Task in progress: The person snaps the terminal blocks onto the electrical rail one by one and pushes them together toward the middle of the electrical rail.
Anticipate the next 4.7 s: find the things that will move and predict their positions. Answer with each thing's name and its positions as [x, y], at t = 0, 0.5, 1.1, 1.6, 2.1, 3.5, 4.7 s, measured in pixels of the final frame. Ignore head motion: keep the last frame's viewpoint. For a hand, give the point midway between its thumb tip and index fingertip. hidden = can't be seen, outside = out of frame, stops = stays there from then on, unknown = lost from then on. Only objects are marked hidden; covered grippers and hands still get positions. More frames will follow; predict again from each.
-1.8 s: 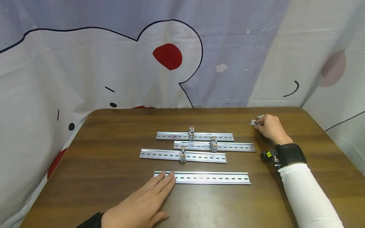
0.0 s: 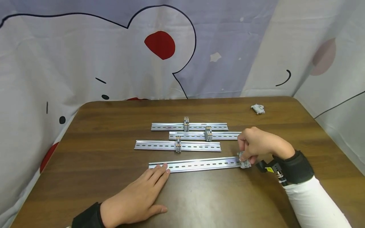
gray terminal block: [244, 160] [241, 162] [238, 162] [239, 160] [238, 160] [202, 163] [189, 164]
right hand: [240, 154] [236, 155] [235, 152] [237, 158] [239, 161] [202, 164] [193, 158]

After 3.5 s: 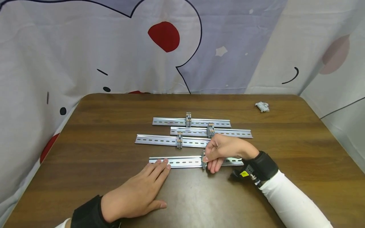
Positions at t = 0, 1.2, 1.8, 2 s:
gray terminal block: [204, 160] [190, 161] stops
right hand: [204, 161] [194, 155] [218, 119] [226, 110]

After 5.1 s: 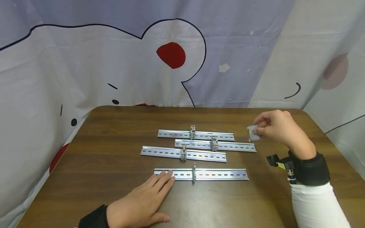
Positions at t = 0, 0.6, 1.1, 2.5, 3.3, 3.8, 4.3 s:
gray terminal block: [254, 133] [251, 160] [247, 172] [243, 173] [240, 172] [226, 171] [208, 171]
right hand: [250, 129] [246, 155] [242, 166] [237, 165] [239, 168] [223, 167] [207, 167]

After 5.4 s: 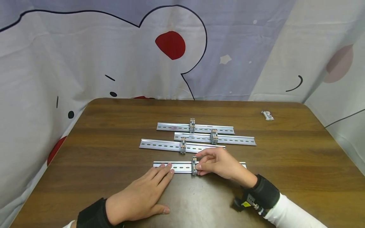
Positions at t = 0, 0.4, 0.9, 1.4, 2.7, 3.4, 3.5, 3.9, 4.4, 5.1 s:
right hand: [194, 161] [194, 161] [194, 160] [196, 161] [265, 102] [275, 99] [274, 102] [266, 113] [265, 117] [264, 116]

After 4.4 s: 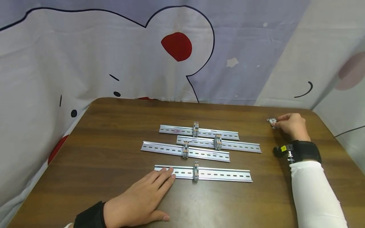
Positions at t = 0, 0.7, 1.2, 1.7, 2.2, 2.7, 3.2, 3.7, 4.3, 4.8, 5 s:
gray terminal block: [273, 122] [274, 123] [271, 126] [266, 126] [261, 134] [260, 153] [252, 170] [249, 178] [248, 178] [246, 176] [245, 175]
right hand: [271, 122] [271, 122] [267, 122] [263, 121] [258, 128] [255, 146] [247, 161] [245, 171] [246, 168] [246, 165] [244, 165]

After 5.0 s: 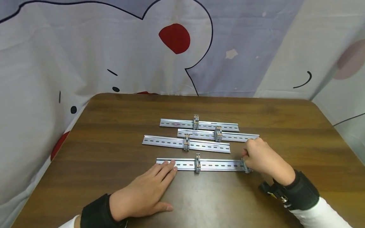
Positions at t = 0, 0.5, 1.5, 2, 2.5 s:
gray terminal block: [246, 165] [247, 164] [235, 164] [220, 164] hidden
right hand: [244, 156] [246, 158] [233, 160] [218, 159] unknown

